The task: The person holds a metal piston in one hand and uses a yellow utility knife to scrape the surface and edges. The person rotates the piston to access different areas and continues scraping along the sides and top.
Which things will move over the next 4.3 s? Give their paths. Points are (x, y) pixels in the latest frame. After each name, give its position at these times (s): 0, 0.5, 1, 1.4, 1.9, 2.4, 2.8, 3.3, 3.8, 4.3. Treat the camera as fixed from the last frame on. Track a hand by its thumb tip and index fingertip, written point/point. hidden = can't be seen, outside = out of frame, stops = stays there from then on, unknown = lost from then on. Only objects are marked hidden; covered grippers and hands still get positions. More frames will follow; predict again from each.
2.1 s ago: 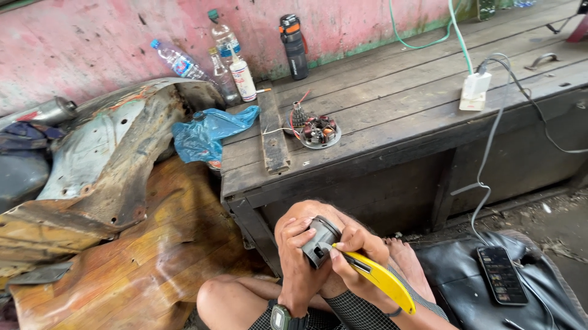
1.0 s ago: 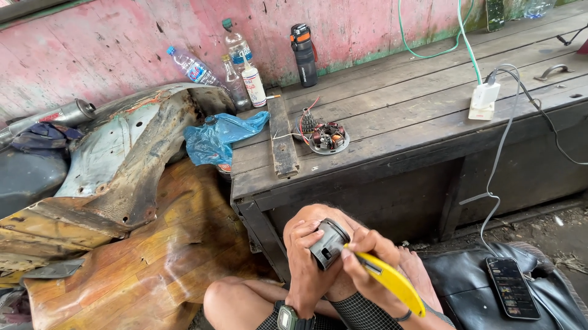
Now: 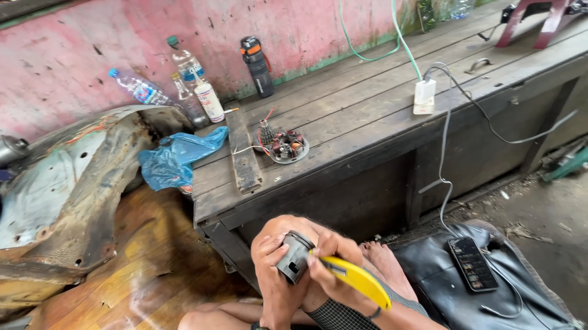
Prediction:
right hand: (312, 256)/(326, 264) (312, 255)/(326, 261) (314, 252)/(329, 254) (312, 263)/(327, 260) (314, 257)/(328, 256) (307, 264)/(323, 270) (309, 261)/(324, 266) (328, 277)/(338, 268) (306, 265)/(320, 269) (307, 262)/(323, 269)

